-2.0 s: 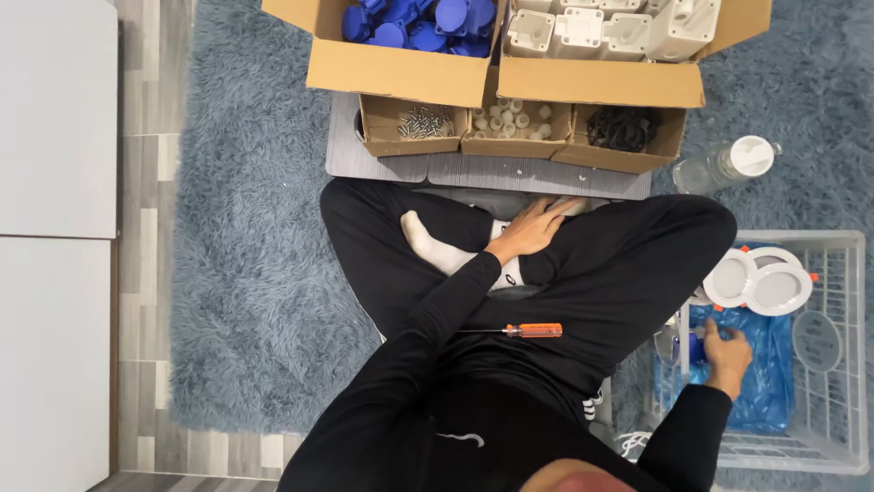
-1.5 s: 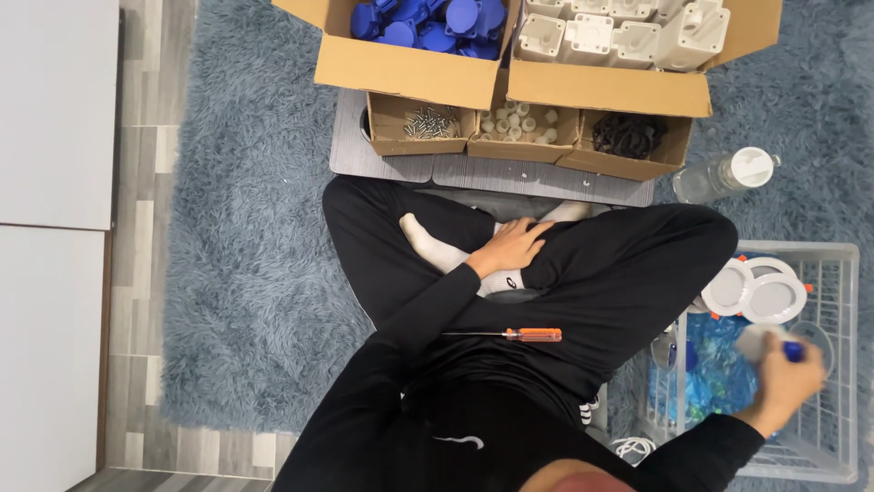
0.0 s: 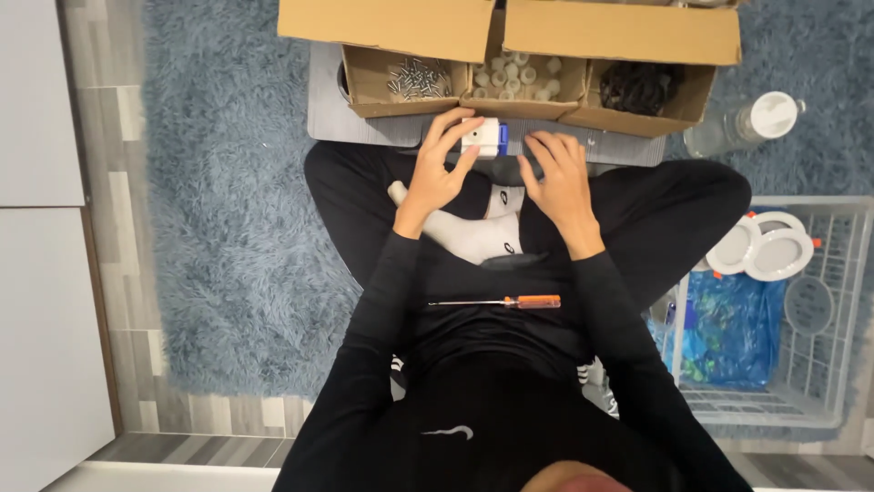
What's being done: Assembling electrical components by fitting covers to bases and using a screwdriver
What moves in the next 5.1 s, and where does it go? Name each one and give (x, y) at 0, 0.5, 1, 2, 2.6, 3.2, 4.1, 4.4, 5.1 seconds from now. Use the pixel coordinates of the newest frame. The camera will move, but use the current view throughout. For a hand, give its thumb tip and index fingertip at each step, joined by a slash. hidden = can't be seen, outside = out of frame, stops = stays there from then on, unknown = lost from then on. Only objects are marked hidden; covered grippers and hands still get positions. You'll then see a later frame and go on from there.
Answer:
white socket with blue cover: (483, 138) (490, 144) (491, 155) (494, 155) (498, 157) (495, 157) stops
orange-handled screwdriver: (513, 302) (513, 302) (513, 302) (513, 302) (513, 302) (513, 302) (513, 302) (514, 305) (602, 199)
left hand: (478, 145)/(483, 119) (494, 140)/(480, 135) (488, 151)/(501, 134) (489, 150)/(495, 138) (502, 151)/(501, 136) (498, 145)/(502, 135) (508, 167)/(511, 147) (512, 164)/(514, 142) (505, 169)/(509, 139)
right hand: (519, 156)/(526, 139) (519, 160)/(528, 134) (478, 168)/(498, 128) (479, 168)/(498, 129) (476, 168)/(498, 131) (477, 168)/(500, 132) (500, 191)/(520, 154) (519, 316)/(521, 311) (630, 211)/(625, 193)

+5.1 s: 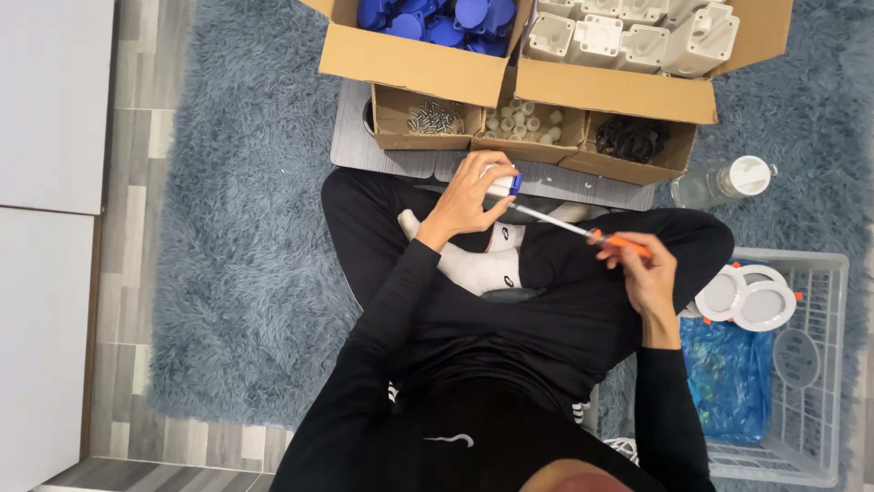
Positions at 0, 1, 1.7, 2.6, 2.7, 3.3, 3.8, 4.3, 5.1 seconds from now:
orange-handled screwdriver: (598, 238) (599, 227) (598, 229) (603, 224) (602, 222) (603, 220) stops
right hand: (624, 246)/(619, 230) (629, 230)/(620, 222) (612, 234)/(611, 216) (629, 219)/(626, 210) (626, 223)/(629, 209) (625, 224)/(628, 212) (632, 212)/(628, 205) (635, 211)/(625, 208) (630, 222)/(633, 210)

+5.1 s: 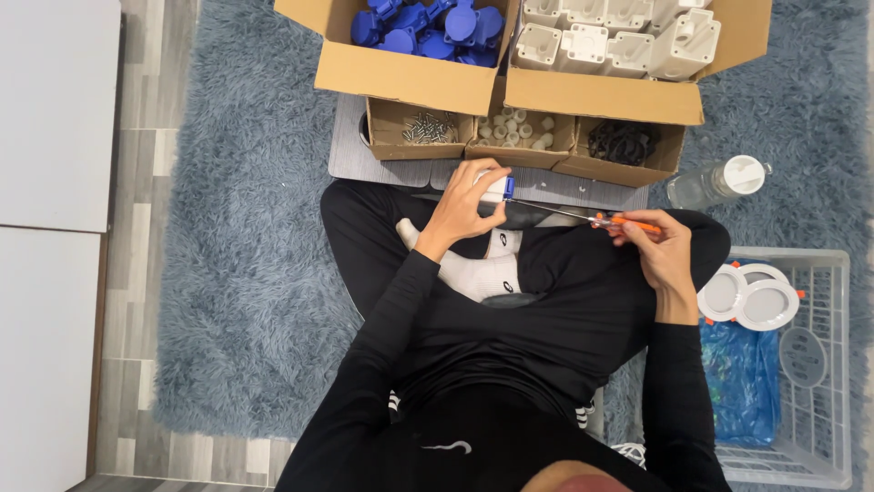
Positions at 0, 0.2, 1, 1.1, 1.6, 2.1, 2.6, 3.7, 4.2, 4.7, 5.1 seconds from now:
left hand: (503, 204)/(509, 171) (503, 204)/(508, 171) (504, 205)/(509, 171) (503, 205)/(509, 171) (504, 203)/(509, 169) (505, 201)/(508, 168) (508, 200)/(511, 167) (500, 203)/(502, 170) (500, 204)/(510, 174) (503, 213)/(509, 194) (506, 201)/(505, 198)

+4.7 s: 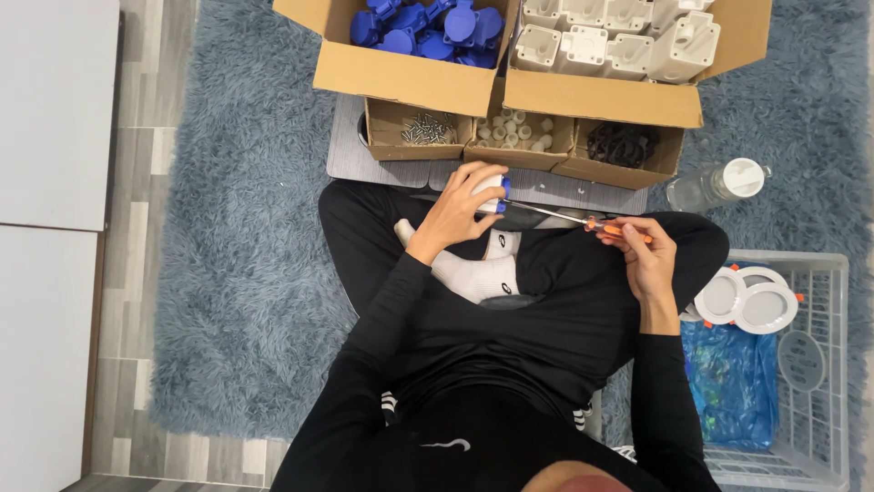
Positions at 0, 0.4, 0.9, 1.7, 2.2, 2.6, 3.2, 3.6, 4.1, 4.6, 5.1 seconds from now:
right hand: (628, 225)/(620, 217) (626, 222)/(612, 218) (624, 225)/(610, 221) (619, 226)/(605, 216) (609, 234)/(615, 217) (612, 228)/(615, 217) (610, 232)/(615, 217) (613, 230)/(616, 217) stops

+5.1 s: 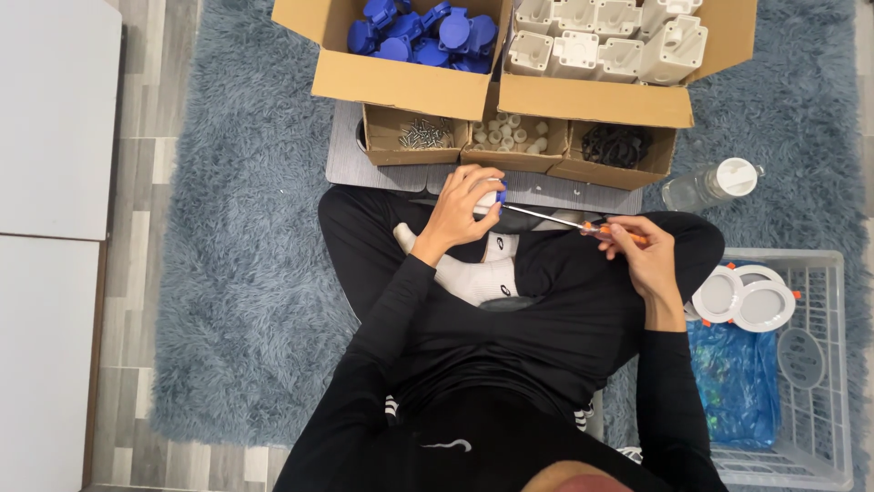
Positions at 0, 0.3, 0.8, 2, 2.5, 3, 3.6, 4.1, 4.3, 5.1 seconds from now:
left hand: (500, 204)/(503, 190) (497, 208)/(503, 189) (496, 211)/(503, 190) (499, 208)/(504, 189) (507, 203)/(511, 191) (476, 160)/(467, 161) (502, 213)/(495, 176) (501, 210)/(504, 177) (500, 210)/(506, 186) (505, 207)/(508, 198)
right hand: (612, 225)/(609, 217) (610, 225)/(602, 220) (615, 222)/(604, 220) (608, 235)/(616, 219) (617, 233)/(622, 222) (624, 231)/(626, 221) (619, 231)/(617, 216) (633, 224)/(630, 213) (632, 225)/(629, 216) (632, 227)/(626, 221)

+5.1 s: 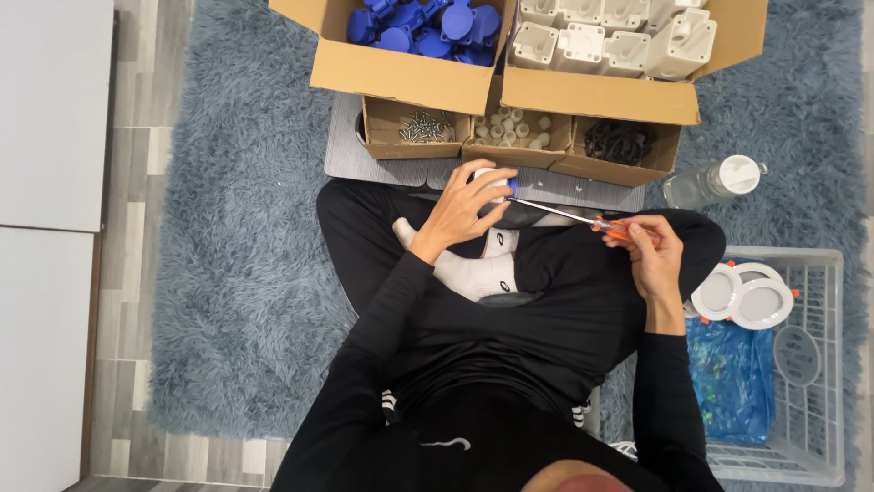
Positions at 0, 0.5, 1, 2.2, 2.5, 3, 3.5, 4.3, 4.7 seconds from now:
left hand: (508, 203)/(511, 193) (508, 201)/(513, 194) (509, 201)/(514, 194) (503, 204)/(513, 195) (503, 205)/(512, 196) (503, 204)/(512, 195) (505, 204)/(511, 195) (505, 185)/(505, 183) (430, 126)/(433, 126)
right hand: (635, 225)/(630, 218) (635, 226)/(629, 222) (629, 226)/(623, 219) (625, 216)/(607, 218) (621, 220)/(621, 212) (622, 221)/(620, 214) (626, 217)/(620, 215) (644, 223)/(637, 217) (633, 227)/(626, 220)

